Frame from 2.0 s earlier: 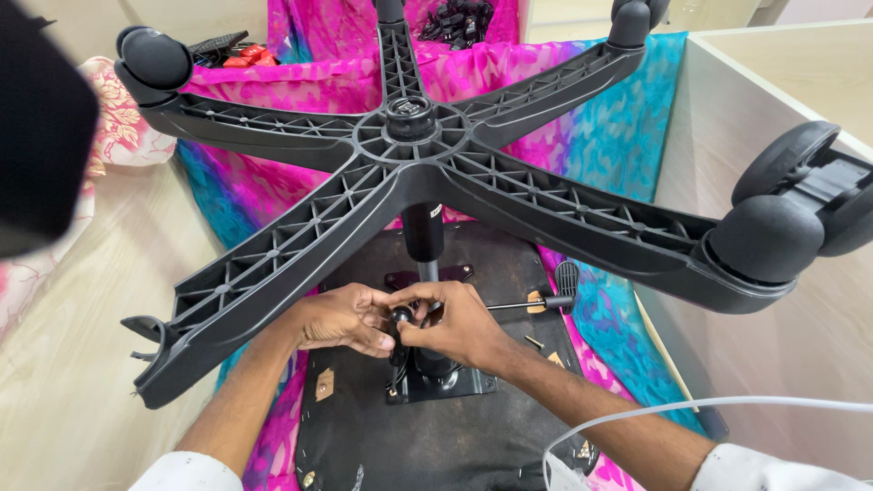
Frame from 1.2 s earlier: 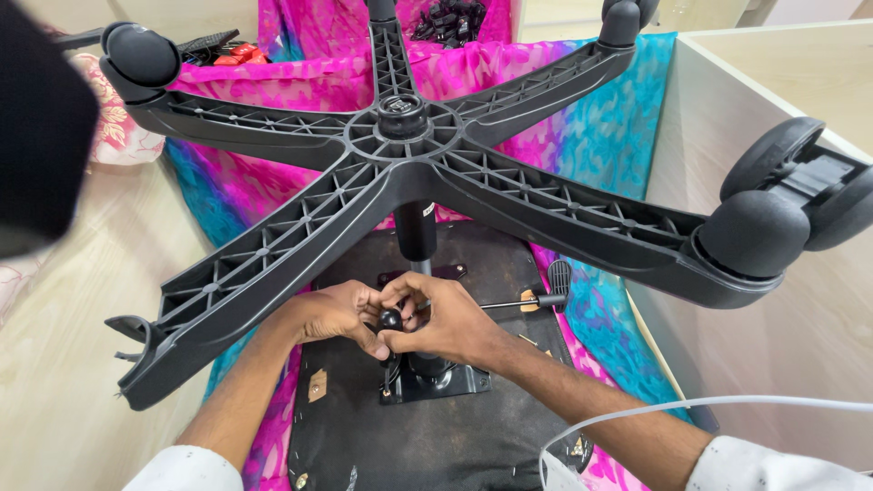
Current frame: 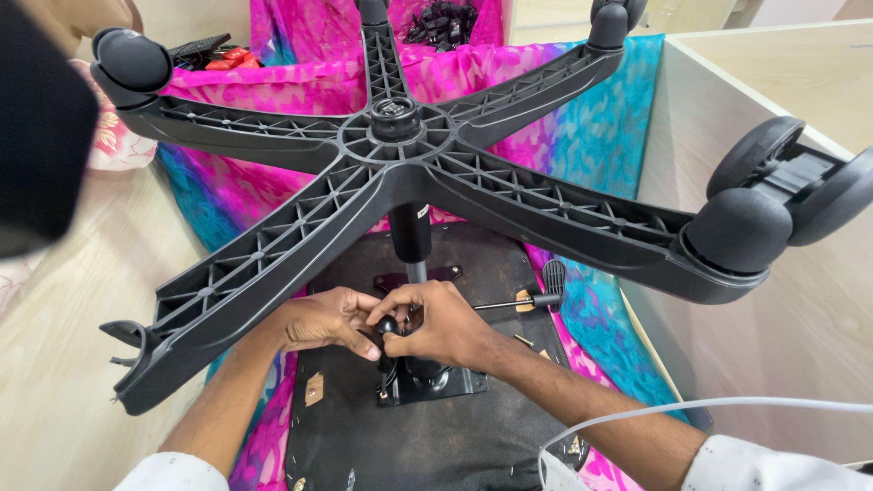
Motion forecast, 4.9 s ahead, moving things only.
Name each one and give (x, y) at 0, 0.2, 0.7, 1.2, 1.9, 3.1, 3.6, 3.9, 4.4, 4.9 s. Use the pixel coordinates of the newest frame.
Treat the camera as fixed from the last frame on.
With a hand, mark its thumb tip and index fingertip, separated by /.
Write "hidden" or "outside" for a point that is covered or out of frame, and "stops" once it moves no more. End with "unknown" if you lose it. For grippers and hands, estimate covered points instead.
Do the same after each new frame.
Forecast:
right hand: (387, 350)/(375, 324) (373, 347)/(377, 312) (384, 349)/(368, 320) (383, 350)/(369, 325) (389, 350)/(369, 325) (382, 347)/(373, 323) (377, 339)/(382, 316) (385, 342)/(366, 318) (374, 339)/(370, 320) (371, 340)/(381, 312)

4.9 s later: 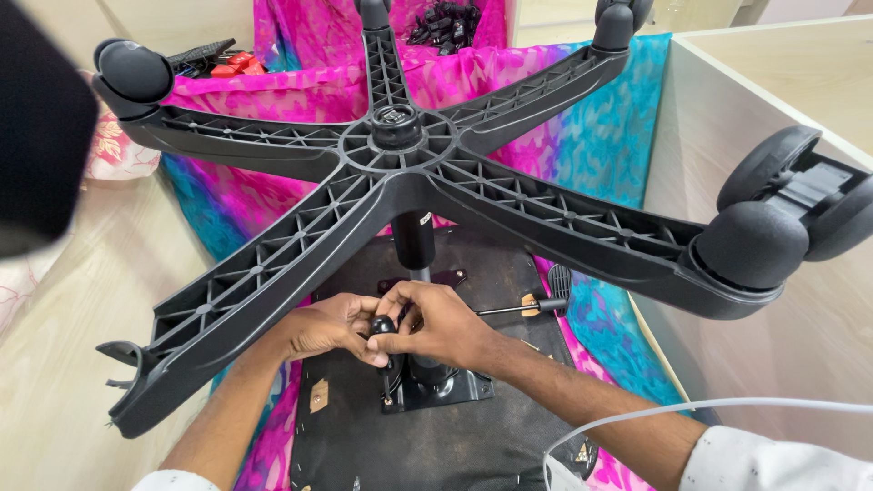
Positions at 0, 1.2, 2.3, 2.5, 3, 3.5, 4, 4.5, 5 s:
right hand: (375, 348)/(384, 319) (380, 337)/(362, 316) (370, 347)/(359, 323) (384, 345)/(363, 326) (379, 349)/(365, 326) (375, 343)/(383, 321) (385, 340)/(375, 311) (389, 344)/(371, 326) (374, 326)/(366, 308)

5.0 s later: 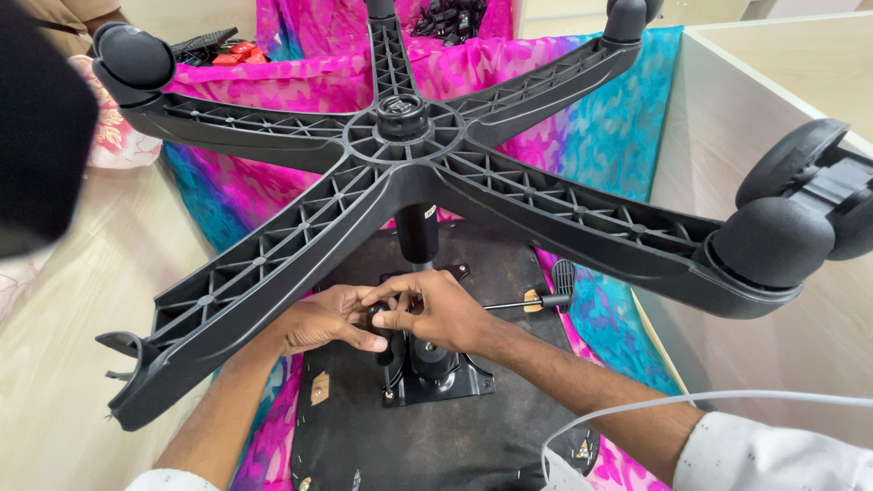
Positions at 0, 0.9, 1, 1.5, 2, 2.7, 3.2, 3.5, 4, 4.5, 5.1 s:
right hand: (375, 322)/(366, 304) (386, 324)/(374, 296) (377, 328)/(383, 298) (381, 332)/(371, 301) (386, 335)/(369, 306) (379, 335)/(369, 305) (389, 330)/(372, 315) (370, 326)/(368, 302) (376, 325)/(378, 296) (389, 325)/(376, 305) (391, 330)/(376, 310)

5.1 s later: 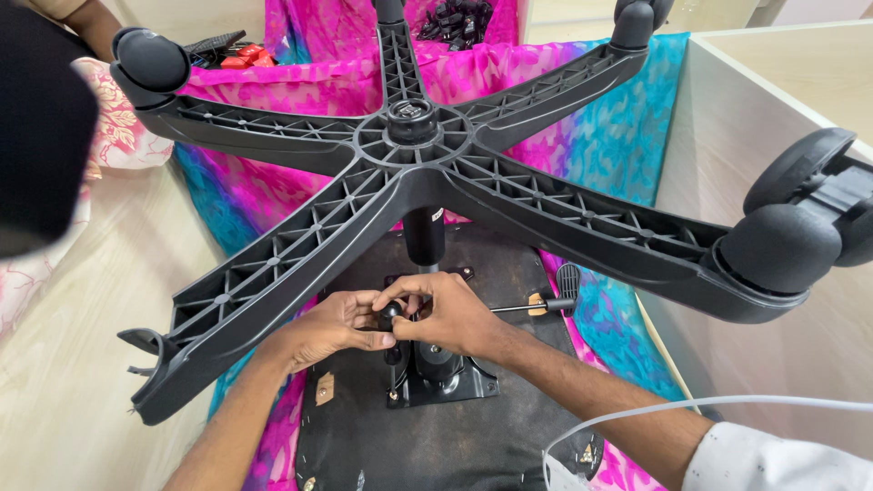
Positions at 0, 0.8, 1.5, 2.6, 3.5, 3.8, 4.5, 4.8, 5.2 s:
left hand: (393, 347)/(407, 313) (388, 348)/(405, 315) (382, 347)/(402, 296) (378, 356)/(404, 308) (388, 354)/(404, 306) (385, 350)/(401, 301) (387, 357)/(399, 308) (384, 353)/(402, 303) (391, 359)/(399, 313)
right hand: (396, 329)/(381, 309) (391, 332)/(378, 308) (387, 334)/(380, 306) (394, 334)/(364, 314) (383, 330)/(377, 302) (388, 329)/(375, 305) (378, 336)/(367, 311) (383, 327)/(377, 304) (378, 333)/(364, 316)

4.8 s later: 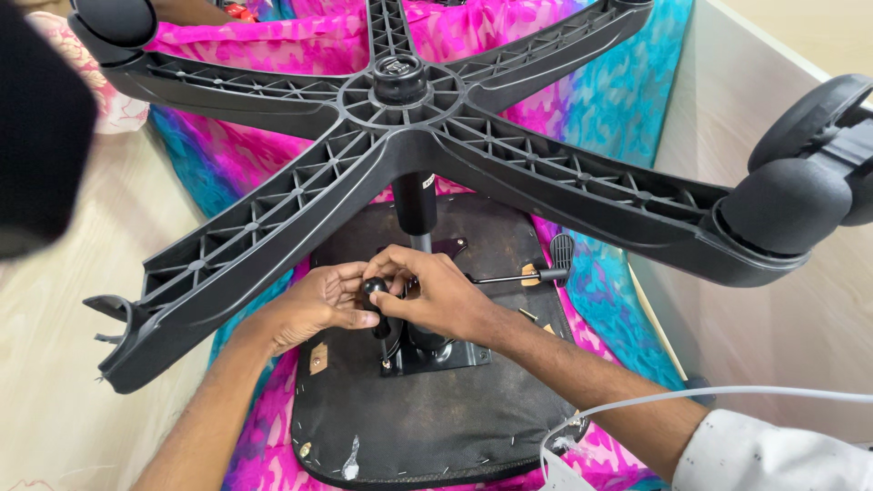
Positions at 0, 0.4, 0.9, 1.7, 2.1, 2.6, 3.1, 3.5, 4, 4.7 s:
right hand: (374, 300)/(369, 277) (369, 306)/(355, 289) (365, 309)/(360, 284) (372, 310)/(360, 287) (364, 304)/(367, 267) (369, 306)/(363, 271) (377, 311)/(363, 291) (376, 304)/(361, 284) stops

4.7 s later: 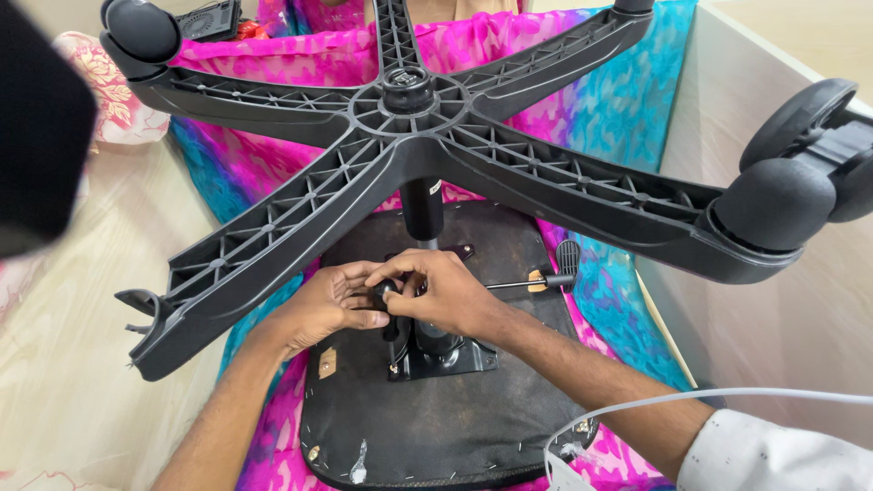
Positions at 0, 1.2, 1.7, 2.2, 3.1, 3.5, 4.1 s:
left hand: (384, 325)/(396, 276) (390, 325)/(397, 282) (387, 326)/(390, 282) (390, 332)/(389, 293) (393, 332)/(403, 281) (392, 326)/(397, 276) (383, 327)/(393, 278)
right hand: (386, 301)/(369, 282) (385, 303)/(376, 281) (376, 304)/(369, 282) (371, 310)/(363, 284) (385, 299)/(366, 276) (375, 301)/(379, 275) (376, 307)/(380, 281)

